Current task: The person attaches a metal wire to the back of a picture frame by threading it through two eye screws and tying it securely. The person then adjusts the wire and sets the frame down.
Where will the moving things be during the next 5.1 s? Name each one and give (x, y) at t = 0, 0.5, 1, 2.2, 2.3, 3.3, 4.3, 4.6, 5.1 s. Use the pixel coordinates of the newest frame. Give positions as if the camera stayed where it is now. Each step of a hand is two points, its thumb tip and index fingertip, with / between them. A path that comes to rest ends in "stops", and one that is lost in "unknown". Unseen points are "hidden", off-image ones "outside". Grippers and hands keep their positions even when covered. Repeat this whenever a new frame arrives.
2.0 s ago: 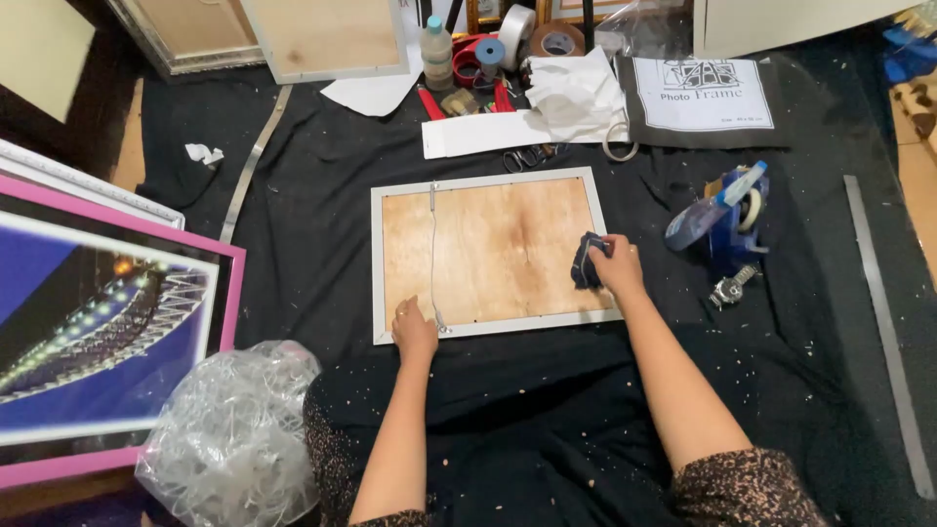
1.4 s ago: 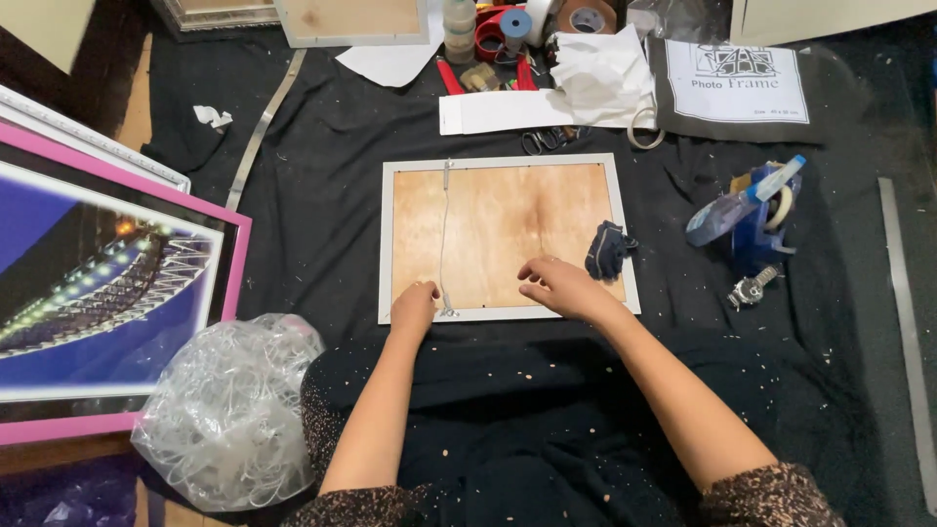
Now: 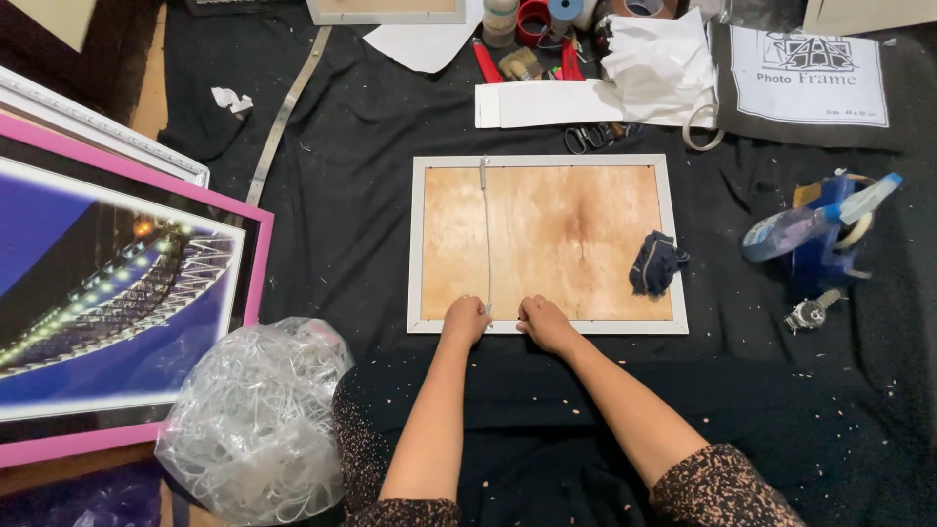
right hand: (516, 326)/(524, 316) (516, 328)/(525, 317) (504, 331)/(504, 323) (500, 329)/(498, 319) (500, 330)/(498, 320) (498, 328)/(497, 317) (492, 322)/(493, 314) (492, 311)/(493, 306) (497, 314)/(493, 301)

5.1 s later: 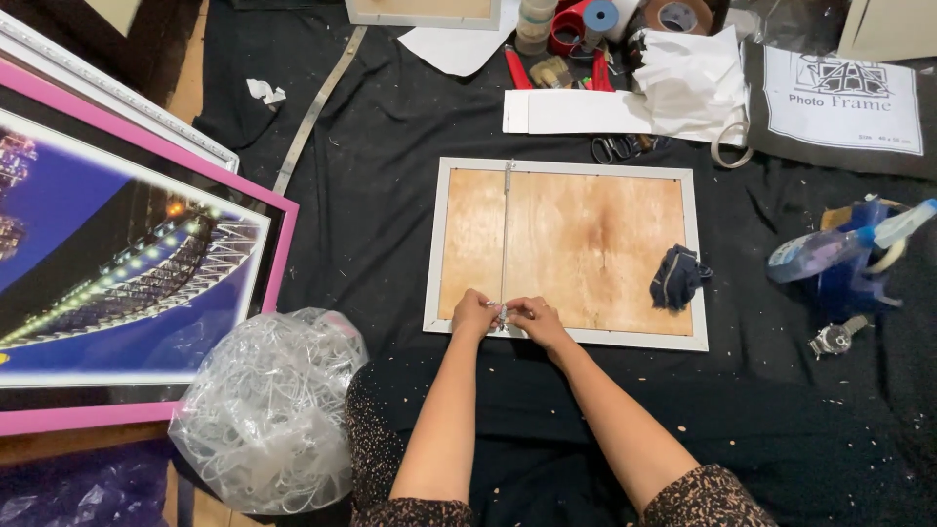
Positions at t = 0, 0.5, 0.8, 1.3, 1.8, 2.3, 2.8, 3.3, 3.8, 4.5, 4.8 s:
left hand: (502, 310)/(491, 304) (503, 317)/(509, 312) (505, 327)/(503, 312) (500, 317)/(504, 314) (502, 314)/(502, 311) (507, 326)/(503, 313) (504, 307)/(502, 308) (499, 309)/(498, 306) (511, 319)/(499, 305) (502, 305)/(499, 301) (499, 304)/(506, 303)
right hand: (509, 316)/(505, 302) (505, 317)/(509, 294) (504, 313)/(508, 305) (513, 307)/(514, 300) (506, 314)/(505, 300) (514, 308)/(515, 306) (522, 295)/(513, 298) (508, 313)/(500, 297) (515, 291)/(509, 294) (513, 307)/(507, 294) (511, 307)/(507, 292)

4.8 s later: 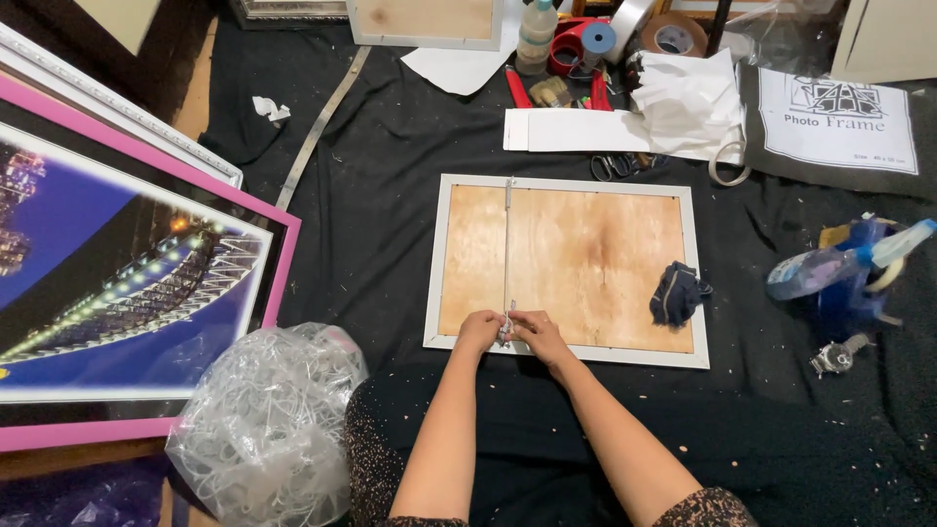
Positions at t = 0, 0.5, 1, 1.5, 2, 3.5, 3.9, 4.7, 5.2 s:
right hand: (513, 326)/(509, 311) (522, 314)/(523, 310) (516, 313)/(514, 299) (520, 315)/(520, 301) (514, 323)/(510, 308) (524, 311)/(530, 295) (510, 328)/(504, 313) (514, 322)/(508, 311) (520, 313)/(516, 302)

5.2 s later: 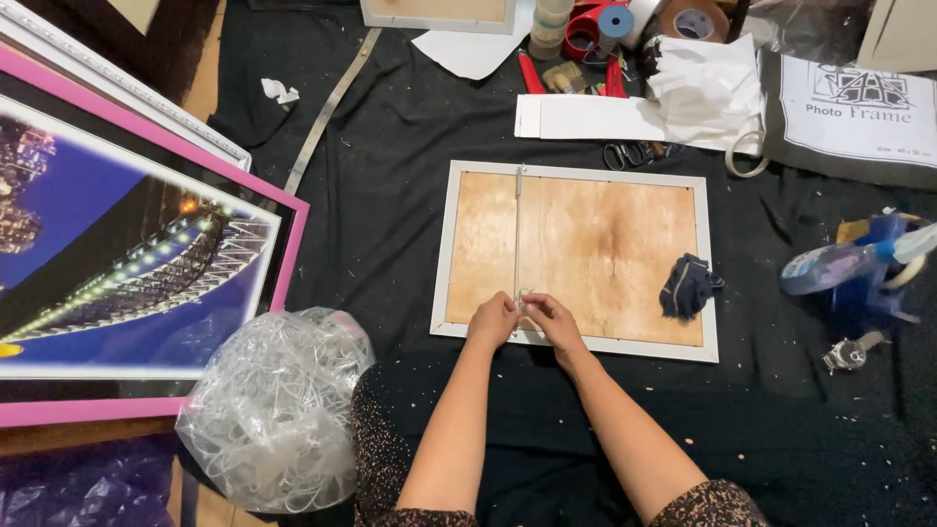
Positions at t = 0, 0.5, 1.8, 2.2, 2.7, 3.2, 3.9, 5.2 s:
right hand: (527, 305)/(524, 294) (538, 298)/(533, 281) (519, 322)/(510, 300) (517, 317)/(513, 310) (529, 295)/(538, 307) (535, 301)/(524, 297) (516, 324)/(505, 299) (524, 316)/(517, 304)

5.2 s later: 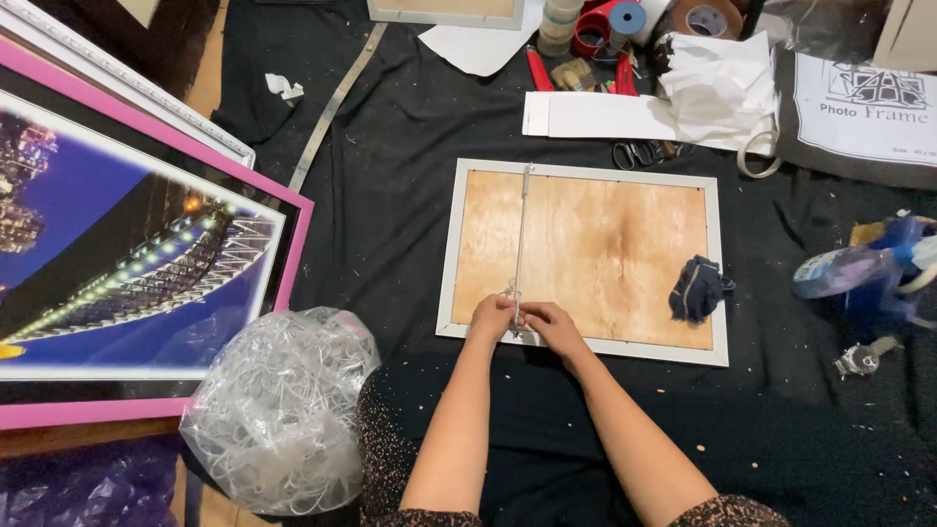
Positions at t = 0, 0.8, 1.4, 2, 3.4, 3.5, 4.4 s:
thin metal wire: (518, 269) (518, 272) (521, 273) (524, 279) (474, 203) (480, 198) (483, 211)
left hand: (517, 311)/(515, 307) (524, 309)/(524, 309) (524, 308)/(527, 312) (482, 291)/(484, 297) (479, 249)/(462, 236) (492, 236)/(483, 223) (519, 180)/(515, 181)
right hand: (525, 314)/(519, 303) (541, 302)/(537, 303) (556, 277)/(537, 274) (525, 303)/(521, 300) (550, 237)/(560, 240) (536, 233)/(543, 233) (530, 203)/(548, 177)

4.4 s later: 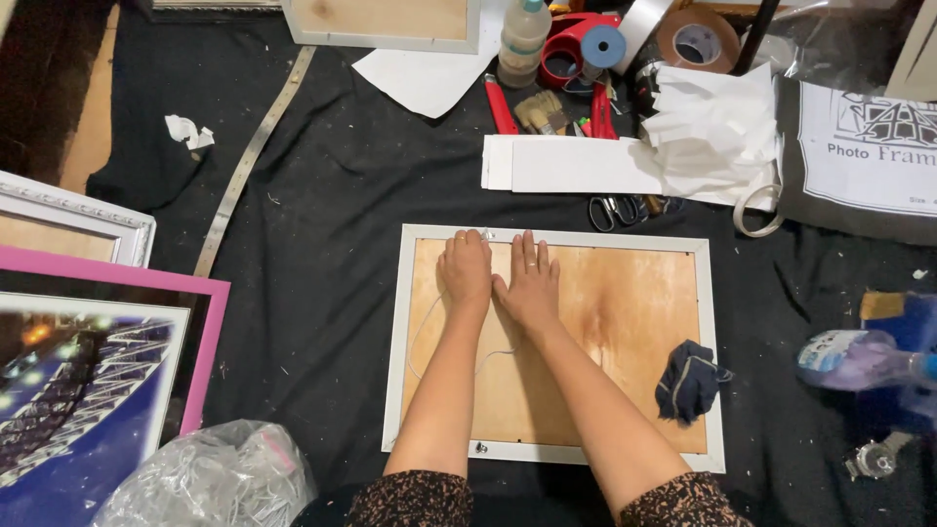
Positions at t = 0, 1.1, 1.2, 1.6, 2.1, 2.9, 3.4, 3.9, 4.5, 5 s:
white picture frame with plywood back: (555, 344) (555, 344) (555, 344) (555, 344) (555, 344) (549, 361) (560, 371) (473, 342) (450, 299) (475, 321)
thin metal wire: (430, 321) (458, 386) (459, 387) (461, 388) (442, 429) stops
dark blue rag: (690, 384) (690, 384) (690, 384) (690, 384) (694, 423) (760, 416) stops
left hand: (483, 243)/(479, 244) (484, 252)/(473, 246) (483, 251)/(475, 249) (486, 248)/(478, 251) (406, 354)/(385, 344) (414, 397)/(379, 384) (421, 396)/(394, 380) (348, 397)/(324, 398) (352, 378)/(332, 385) (404, 395)/(377, 402)
right hand: (495, 276)/(516, 240) (495, 280)/(516, 243) (494, 281)/(515, 244) (493, 287)/(514, 243) (641, 381)/(666, 369) (679, 393)/(712, 388) (709, 385)/(733, 399) (639, 316)/(672, 314) (592, 258)/(632, 237) (521, 395)/(569, 400)

